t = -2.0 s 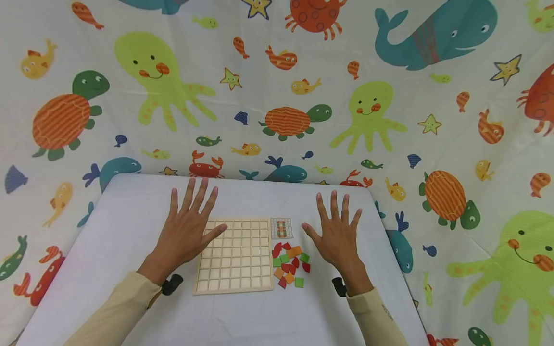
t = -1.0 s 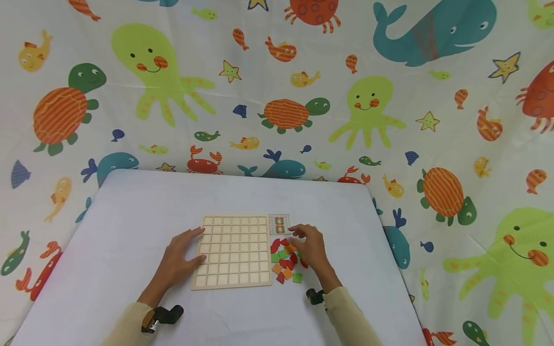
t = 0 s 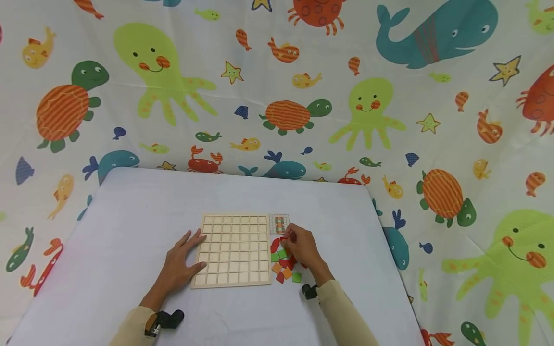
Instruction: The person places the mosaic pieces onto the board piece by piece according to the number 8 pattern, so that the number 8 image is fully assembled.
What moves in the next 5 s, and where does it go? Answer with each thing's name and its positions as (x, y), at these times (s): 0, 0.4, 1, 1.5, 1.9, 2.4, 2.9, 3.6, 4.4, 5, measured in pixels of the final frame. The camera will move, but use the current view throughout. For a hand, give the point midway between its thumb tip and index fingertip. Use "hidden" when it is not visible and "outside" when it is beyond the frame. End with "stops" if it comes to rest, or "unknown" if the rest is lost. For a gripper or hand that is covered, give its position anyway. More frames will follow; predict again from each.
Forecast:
red quarter-circle tile: (284, 240) (280, 233) (263, 232) (239, 229) (228, 227) stops
orange square tile: (295, 246) (295, 246) (295, 246) (295, 246) (295, 246) (295, 246) (295, 246) (295, 246) (295, 246) (272, 228)
right hand: (277, 240) (272, 235) (258, 231) (235, 227) (223, 226) (220, 230) (239, 226) (285, 235) (292, 244) (269, 227)

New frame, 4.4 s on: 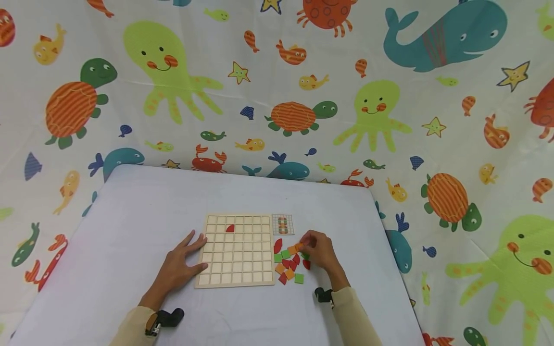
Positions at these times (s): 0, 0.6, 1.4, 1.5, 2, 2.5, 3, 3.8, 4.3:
orange square tile: (299, 247) (276, 229) (242, 229) stops
red quarter-circle tile: (280, 243) (280, 243) (280, 243) (280, 243) (280, 243) (280, 243) (280, 243) (281, 241) (270, 234)
right hand: (295, 245) (273, 228) (238, 227) (237, 227) (235, 227) (240, 230) (269, 232) (275, 243) (266, 233)

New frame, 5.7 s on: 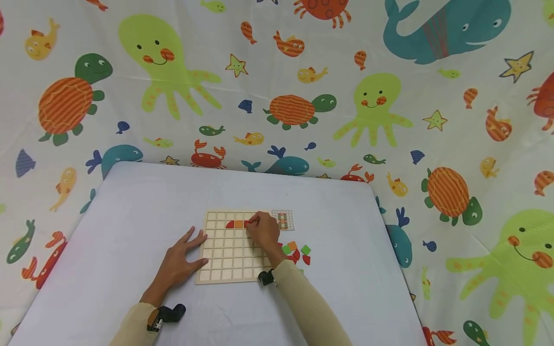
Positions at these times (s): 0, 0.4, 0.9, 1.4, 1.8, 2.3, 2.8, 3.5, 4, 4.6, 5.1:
green square tile: (286, 250) (286, 250) (286, 250) (286, 250) (286, 250) (286, 250) (273, 240) (241, 233) (231, 233) stops
right hand: (244, 224) (245, 223) (274, 223) (279, 238) (280, 246) (281, 250) (270, 239) (238, 232) (227, 233) (225, 232) (231, 234)

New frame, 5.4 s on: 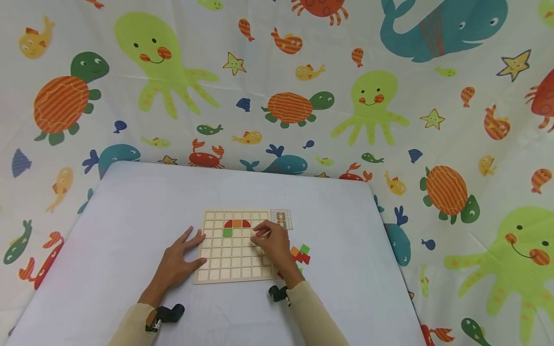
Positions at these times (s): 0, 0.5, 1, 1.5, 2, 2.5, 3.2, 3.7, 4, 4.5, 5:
green square tile: (277, 253) (277, 253) (277, 253) (277, 250) (260, 235) (247, 232) stops
red quarter-circle tile: (276, 244) (276, 244) (276, 244) (276, 244) (276, 244) (276, 244) (276, 244) (276, 244) (276, 244) (276, 243) (267, 236)
right hand: (247, 235) (271, 247) (272, 254) (273, 251) (256, 236) (243, 232) (243, 234) (261, 235) (272, 237) (271, 245) (262, 236)

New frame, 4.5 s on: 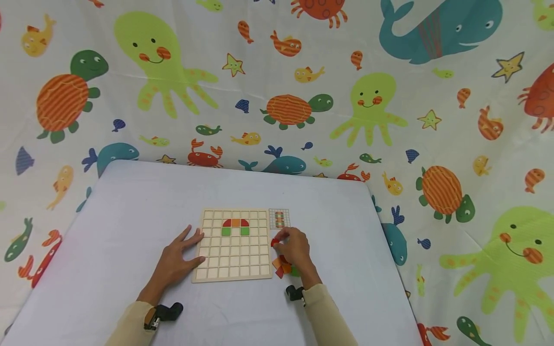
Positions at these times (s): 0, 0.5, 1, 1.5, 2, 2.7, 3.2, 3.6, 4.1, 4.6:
red quarter-circle tile: (274, 242) (265, 235) (238, 236) (227, 238) stops
right hand: (270, 244) (261, 236) (233, 236) (222, 240) (221, 239) (235, 236) (270, 235) (287, 243) (286, 252) (277, 246)

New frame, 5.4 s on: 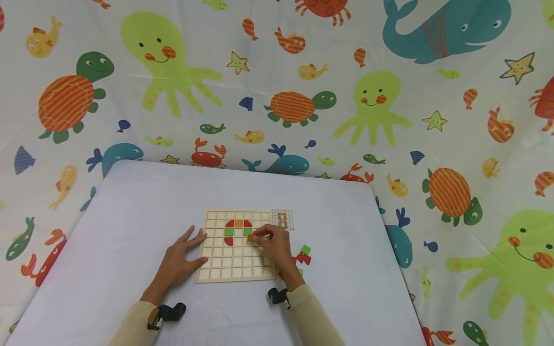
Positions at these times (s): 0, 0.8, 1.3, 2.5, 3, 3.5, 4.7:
orange square tile: (252, 237) (237, 241) stops
red quarter-circle tile: (293, 260) (293, 260) (293, 260) (293, 260) (292, 260) (284, 256) (248, 240)
right hand: (247, 237) (233, 240) (237, 243) (288, 253) (288, 262) (280, 258) (244, 239)

